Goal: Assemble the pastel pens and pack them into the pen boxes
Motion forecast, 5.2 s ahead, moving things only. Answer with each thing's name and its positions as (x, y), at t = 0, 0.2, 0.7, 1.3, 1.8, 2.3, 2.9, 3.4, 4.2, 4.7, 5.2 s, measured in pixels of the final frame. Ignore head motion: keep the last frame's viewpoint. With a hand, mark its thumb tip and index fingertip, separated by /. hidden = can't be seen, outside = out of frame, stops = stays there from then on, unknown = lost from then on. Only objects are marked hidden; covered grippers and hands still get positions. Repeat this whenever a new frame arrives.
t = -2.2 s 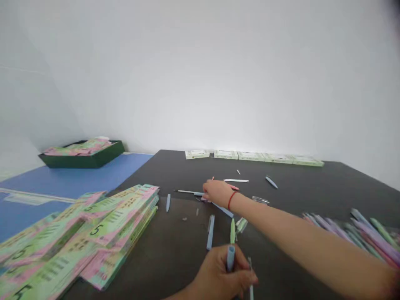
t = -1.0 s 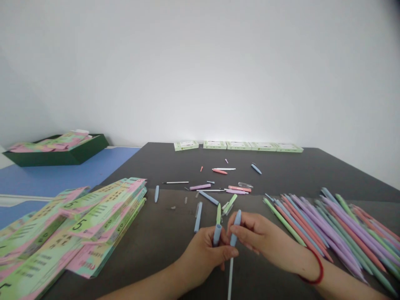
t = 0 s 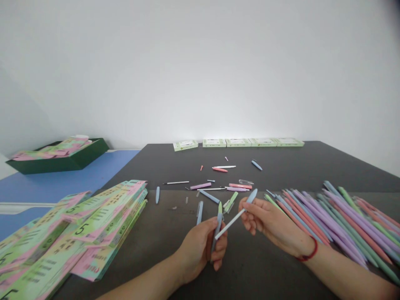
blue pen barrel with clip: (217, 232) (216, 241) (222, 226) (218, 235) (219, 236) (218, 236) (218, 235) (222, 235) (216, 254) (215, 254) (222, 241)
blue pen tip section: (251, 198) (261, 187) (264, 185) (264, 184) (260, 189) (263, 185) (268, 182) (246, 211) (236, 219) (237, 222) (237, 236)
white ink refill: (230, 223) (237, 210) (243, 208) (242, 208) (238, 210) (241, 209) (243, 206) hidden hidden hidden hidden
left hand: (219, 220)/(226, 234) (224, 224)/(229, 237) (229, 224)/(231, 235) (226, 223)/(231, 240) (227, 226)/(232, 241) (227, 226)/(231, 242) (225, 225)/(231, 240) (229, 229)/(233, 242) (231, 226)/(241, 227) (231, 230)/(237, 245) (229, 246)/(227, 247)
right hand: (241, 204)/(241, 213) (248, 192)/(247, 201) (252, 189)/(252, 198) (252, 188)/(252, 198) (247, 194)/(247, 203) (251, 192)/(251, 201) (254, 187)/(254, 197) (234, 219)/(229, 222) (228, 231)/(216, 229) (238, 219)/(238, 222) (237, 228)/(251, 243)

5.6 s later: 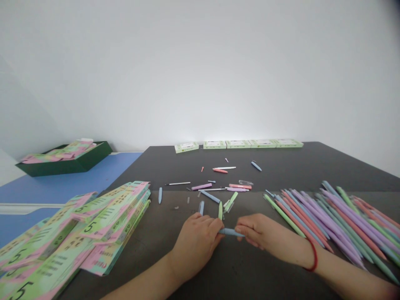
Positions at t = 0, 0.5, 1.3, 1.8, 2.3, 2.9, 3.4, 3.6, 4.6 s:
blue pen barrel with clip: (222, 231) (231, 227) (209, 216) (193, 218) (196, 214) (232, 201) (268, 205) (266, 197) (259, 209)
blue pen tip section: (236, 233) (239, 230) (229, 235) (216, 242) (215, 237) (250, 223) (283, 220) (283, 222) (282, 229)
purple pen tip section: (238, 189) (238, 189) (238, 189) (238, 189) (238, 189) (238, 189) (238, 189) (238, 189) (229, 192)
left hand: (225, 235)/(222, 236) (219, 230)/(221, 235) (190, 201)/(195, 191) (180, 201)/(183, 217) (176, 195)/(177, 213) (235, 249)/(236, 240) (241, 269)/(242, 275) (241, 269)/(241, 274) unknown
right hand: (237, 227)/(248, 242) (233, 235)/(236, 235) (224, 235)/(225, 252) (222, 247)/(213, 257) (223, 242)/(214, 251) (241, 231)/(253, 243) (280, 221)/(283, 216) (275, 214)/(264, 204) (239, 195)/(239, 196)

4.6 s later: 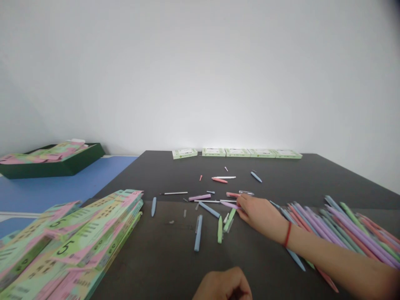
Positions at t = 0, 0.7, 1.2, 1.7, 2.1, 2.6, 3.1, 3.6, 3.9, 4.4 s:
purple pen barrel with clip: (200, 197) (194, 198) (228, 241) (234, 271) (241, 286) (243, 286) (235, 274) (233, 290) (234, 292) (218, 274)
purple pen tip section: (229, 205) (232, 226) (234, 211) (251, 205) (247, 203) (230, 205) stops
right hand: (240, 209)/(241, 210) (203, 197)/(202, 197) (234, 246)/(234, 249) (246, 244)/(238, 235) (253, 206)/(250, 203) (231, 186)/(233, 187) (216, 174)/(218, 171) (201, 206)/(196, 203) (200, 205)/(196, 205) (210, 212)/(209, 215)

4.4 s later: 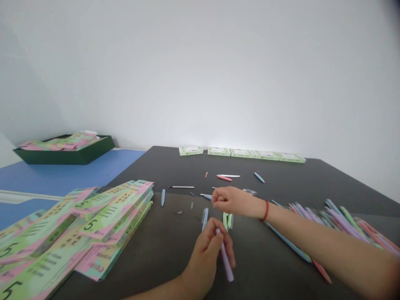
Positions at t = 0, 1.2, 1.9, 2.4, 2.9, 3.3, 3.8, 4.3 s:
purple pen barrel with clip: (224, 255) (211, 244) (213, 248) (210, 239) (215, 255) stops
small purple plunger: hidden (237, 230) (238, 226) (238, 233) (247, 217) (235, 217) hidden hidden
left hand: (226, 232)/(225, 236) (223, 224)/(222, 234) (231, 232)/(234, 234) (231, 233)/(232, 233) (233, 232)/(232, 249) (229, 228)/(232, 238) (232, 235)/(240, 240) (234, 240)/(238, 239)
right hand: (216, 205)/(215, 207) (234, 231)/(229, 235) (238, 226)/(241, 232) (235, 235)/(238, 240) (247, 220)/(244, 223) (236, 220)/(231, 217) (264, 210)/(258, 211) (242, 209)/(230, 203)

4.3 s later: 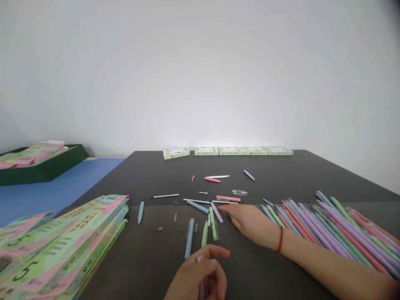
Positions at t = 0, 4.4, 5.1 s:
purple pen barrel with clip: (202, 282) hidden (206, 272)
right hand: (233, 215)/(219, 209) (232, 198)/(234, 199) (174, 191)/(175, 188)

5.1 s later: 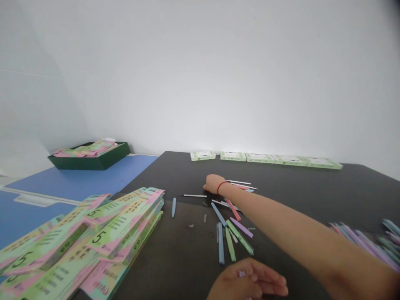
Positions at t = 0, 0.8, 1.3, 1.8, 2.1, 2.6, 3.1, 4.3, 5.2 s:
purple pen barrel with clip: (243, 278) hidden hidden (244, 279) (244, 293) (243, 298) outside (252, 295) outside
coral pen tip section: (242, 187) (242, 187) (242, 187) (242, 187) (238, 189) (246, 202) (252, 201) stops
blue pen tip section: (245, 191) (245, 191) (245, 191) (245, 191) (242, 193) (250, 199) (262, 206) stops
white ink refill: (239, 182) (239, 182) (239, 182) (239, 182) (232, 187) (238, 202) (247, 198) stops
right hand: (203, 191)/(203, 188) (246, 172)/(246, 169) (240, 165)/(240, 162) (238, 173)/(237, 170) (243, 186)/(231, 184) (247, 195)/(237, 199) (203, 216)/(210, 214) (260, 252)/(261, 255) (255, 234)/(252, 235)

